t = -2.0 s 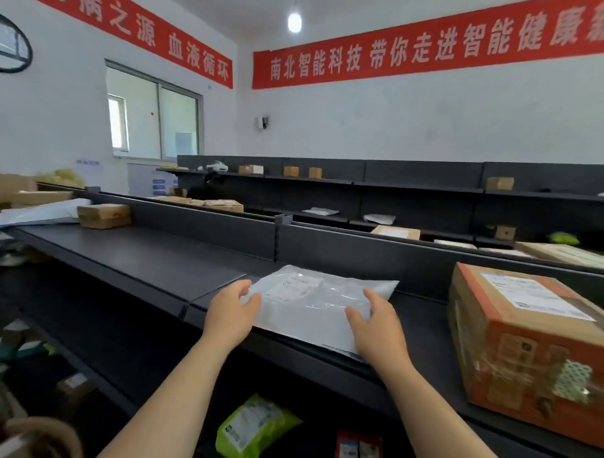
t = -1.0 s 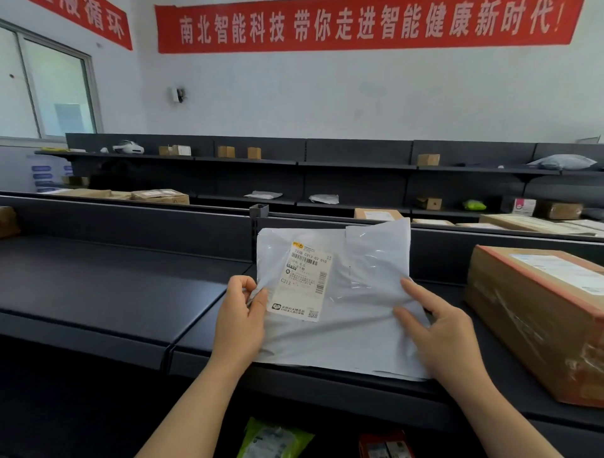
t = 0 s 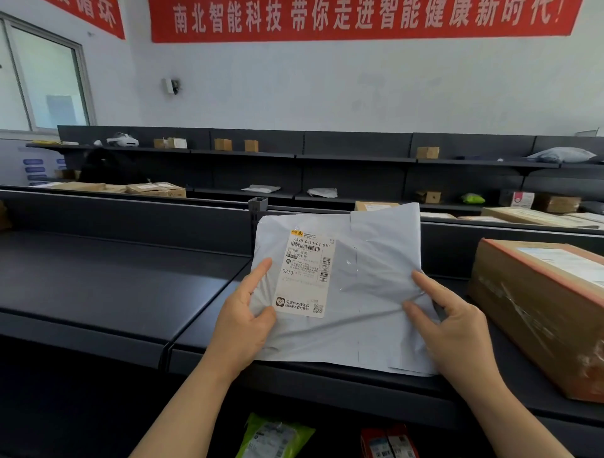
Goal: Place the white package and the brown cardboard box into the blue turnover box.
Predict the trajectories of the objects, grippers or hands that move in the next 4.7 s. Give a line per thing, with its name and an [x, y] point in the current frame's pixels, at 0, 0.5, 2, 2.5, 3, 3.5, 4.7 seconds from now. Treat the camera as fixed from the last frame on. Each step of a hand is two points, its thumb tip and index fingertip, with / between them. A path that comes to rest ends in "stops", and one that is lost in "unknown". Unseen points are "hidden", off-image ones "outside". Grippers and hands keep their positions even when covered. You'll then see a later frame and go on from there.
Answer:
white plastic mailer: [340, 290] [342, 297] [400, 328] [400, 328] [400, 328] [400, 328] hidden
brown cardboard box with orange edges: [544, 308] [544, 308] [547, 308] [572, 292] [581, 285] [583, 288] hidden
left hand: [270, 307]/[273, 256] [271, 310]/[276, 262] outside/[567, 279] outside outside outside unknown
right hand: [406, 307]/[414, 271] [405, 305]/[413, 271] outside outside outside outside unknown

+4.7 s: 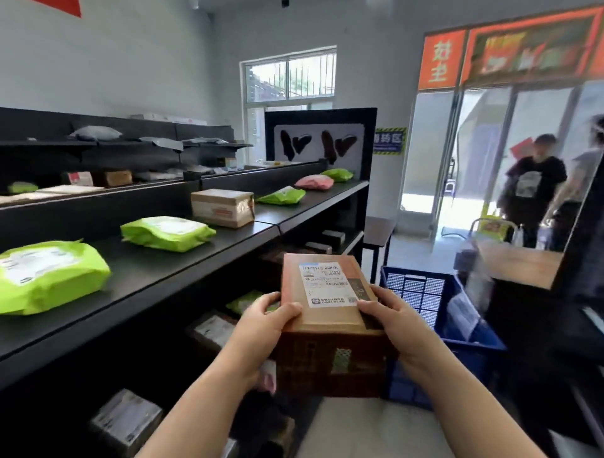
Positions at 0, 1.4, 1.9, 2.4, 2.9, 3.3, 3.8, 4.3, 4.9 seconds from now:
brown cardboard box with orange edges: [330, 319] [423, 260] [422, 248] [417, 241] [424, 252] [428, 272] [424, 302] [426, 320] [426, 320]
left hand: [298, 305]/[290, 292] [410, 253]/[406, 250] [413, 243]/[409, 242] [410, 237]/[407, 235] [417, 245]/[415, 247] [420, 267]/[420, 268] [416, 294]/[415, 297] [416, 311]/[415, 313] [413, 317]/[415, 317]
right hand: [356, 302]/[354, 283] [434, 256]/[441, 253] [432, 246]/[437, 245] [425, 240]/[429, 239] [431, 250]/[438, 253] [433, 273]/[439, 273] [426, 304]/[431, 307] [424, 323]/[431, 327] [422, 325]/[423, 325]

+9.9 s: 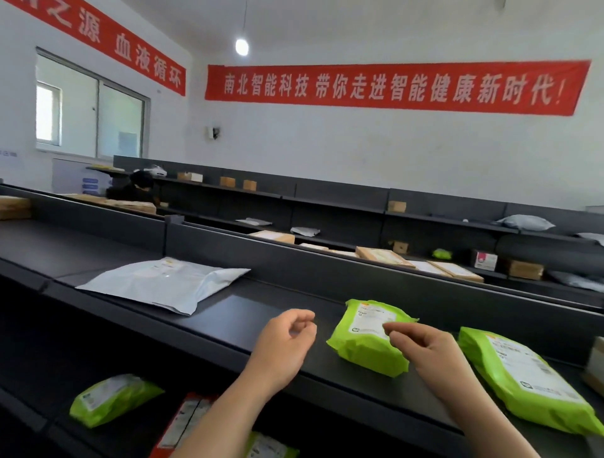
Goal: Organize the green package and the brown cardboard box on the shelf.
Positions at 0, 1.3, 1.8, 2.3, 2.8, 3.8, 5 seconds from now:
green plastic package: [373, 335] [372, 317] [372, 326] [372, 333] stops
green plastic package: [524, 380] [524, 380] [524, 380] [524, 380] [536, 381] [518, 366] [513, 376]
small cardboard box with white tape: [595, 366] [595, 366] [595, 366] [595, 366] [595, 366] [595, 366] outside
left hand: [313, 324]/[315, 315] [363, 339]/[351, 312] [348, 336]/[345, 313] [370, 308]/[368, 284] [503, 358]/[489, 345] [488, 381]/[491, 361] outside
right hand: [389, 335]/[381, 329] [385, 337]/[394, 313] [387, 341]/[395, 318] [439, 344]/[438, 328] [590, 391]/[583, 378] [560, 397]/[552, 366] outside

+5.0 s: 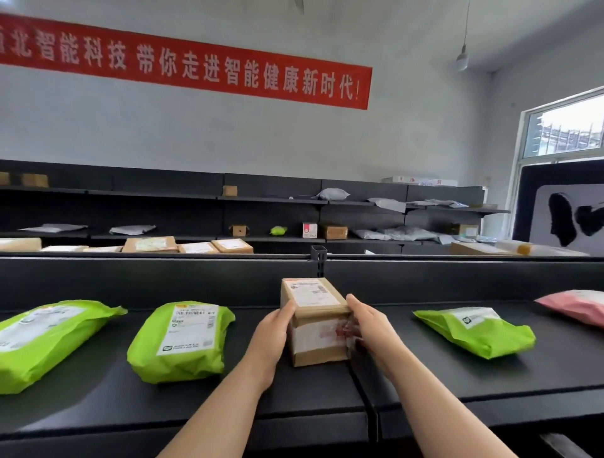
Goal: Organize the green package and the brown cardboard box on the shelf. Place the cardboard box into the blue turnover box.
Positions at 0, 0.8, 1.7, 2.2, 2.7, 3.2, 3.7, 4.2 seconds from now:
small cardboard box with white tape: [317, 319] [318, 301] [321, 303] [390, 322] outside hidden hidden outside
left hand: [297, 300]/[305, 306] [304, 325]/[295, 291] [306, 321]/[296, 291] [358, 298]/[373, 302] outside outside outside outside
right hand: [346, 297]/[334, 308] [349, 318]/[344, 296] [353, 320]/[343, 294] [427, 313]/[413, 317] outside unknown

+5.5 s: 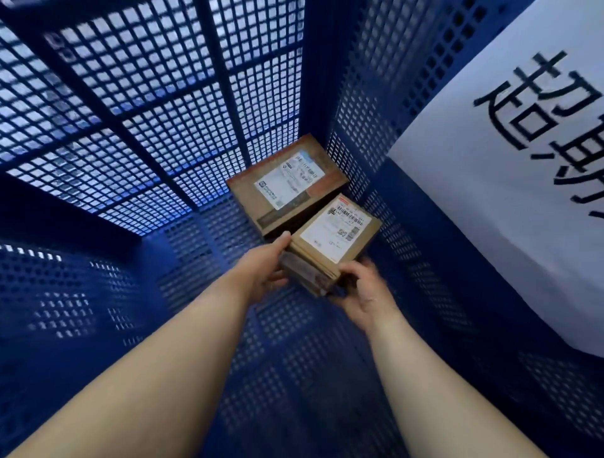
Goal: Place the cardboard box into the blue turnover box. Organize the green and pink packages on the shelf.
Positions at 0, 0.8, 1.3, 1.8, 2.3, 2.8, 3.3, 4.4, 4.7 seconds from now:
small cardboard box with white tape: [330, 242] [323, 232] [338, 258] [338, 258] hidden hidden hidden hidden hidden
right hand: [336, 270]/[343, 249] [327, 255]/[324, 244] unknown

